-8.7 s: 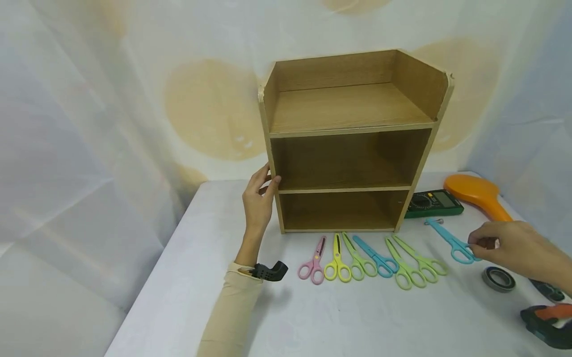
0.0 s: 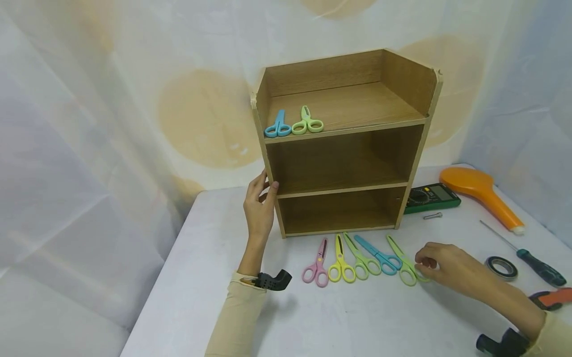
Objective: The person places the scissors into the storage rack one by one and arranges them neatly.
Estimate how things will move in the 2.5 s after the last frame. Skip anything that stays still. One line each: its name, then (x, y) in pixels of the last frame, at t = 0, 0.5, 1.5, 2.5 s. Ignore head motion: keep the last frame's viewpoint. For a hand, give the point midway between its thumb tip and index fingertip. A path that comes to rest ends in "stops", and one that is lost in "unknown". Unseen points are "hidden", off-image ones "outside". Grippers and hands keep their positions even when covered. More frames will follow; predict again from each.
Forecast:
light green scissors: (407, 264) (406, 263) (408, 237) (349, 124)
right hand: (416, 267) (421, 270) (430, 248) (375, 133)

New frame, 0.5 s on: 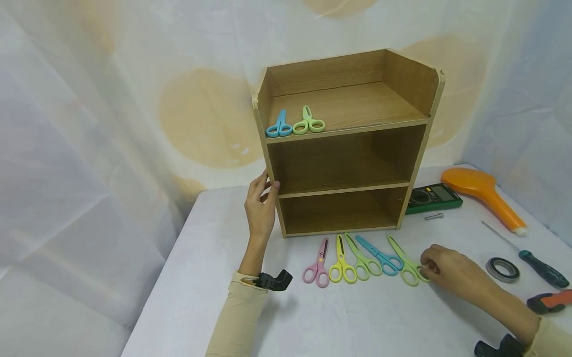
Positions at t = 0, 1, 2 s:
light green scissors: (408, 264) (409, 238) (351, 124)
right hand: (422, 270) (432, 248) (377, 133)

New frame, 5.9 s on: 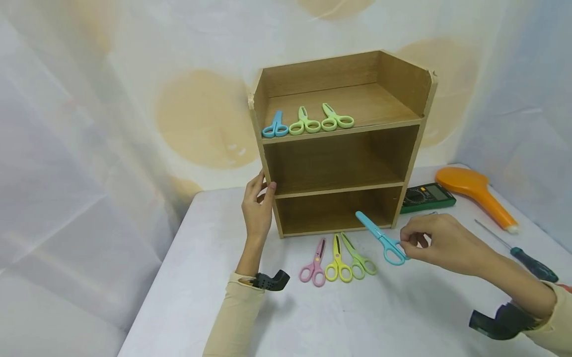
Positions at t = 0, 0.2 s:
blue scissors: (384, 241) (384, 227)

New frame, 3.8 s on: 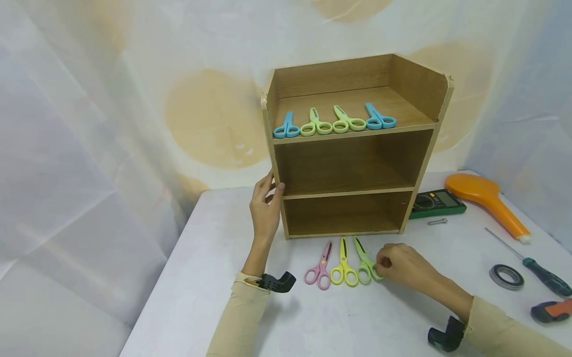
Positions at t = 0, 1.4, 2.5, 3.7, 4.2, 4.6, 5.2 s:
light green scissors: (366, 263) (309, 192) (295, 181) stops
yellow scissors: (344, 265) (344, 265) (344, 265) (344, 264) (346, 264) (341, 245) (327, 194)
right hand: (379, 268) (325, 197) (331, 213) (355, 273) (359, 271) (355, 254) (340, 202)

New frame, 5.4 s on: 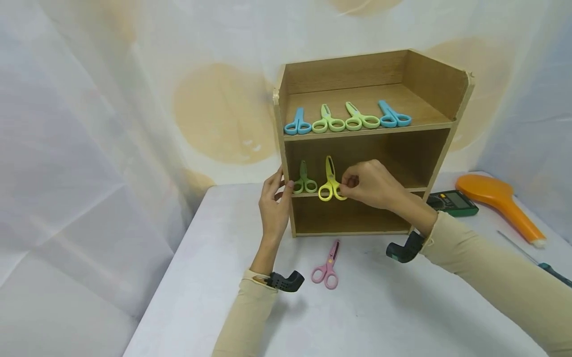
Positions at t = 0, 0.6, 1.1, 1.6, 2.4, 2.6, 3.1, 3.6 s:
pink scissors: (330, 265) (330, 265) (330, 265) (330, 265) (330, 267) (333, 270) (343, 262) (354, 226)
right hand: (345, 188) (344, 180) (349, 238) (344, 275) (340, 279) (345, 280) (357, 274) (366, 242)

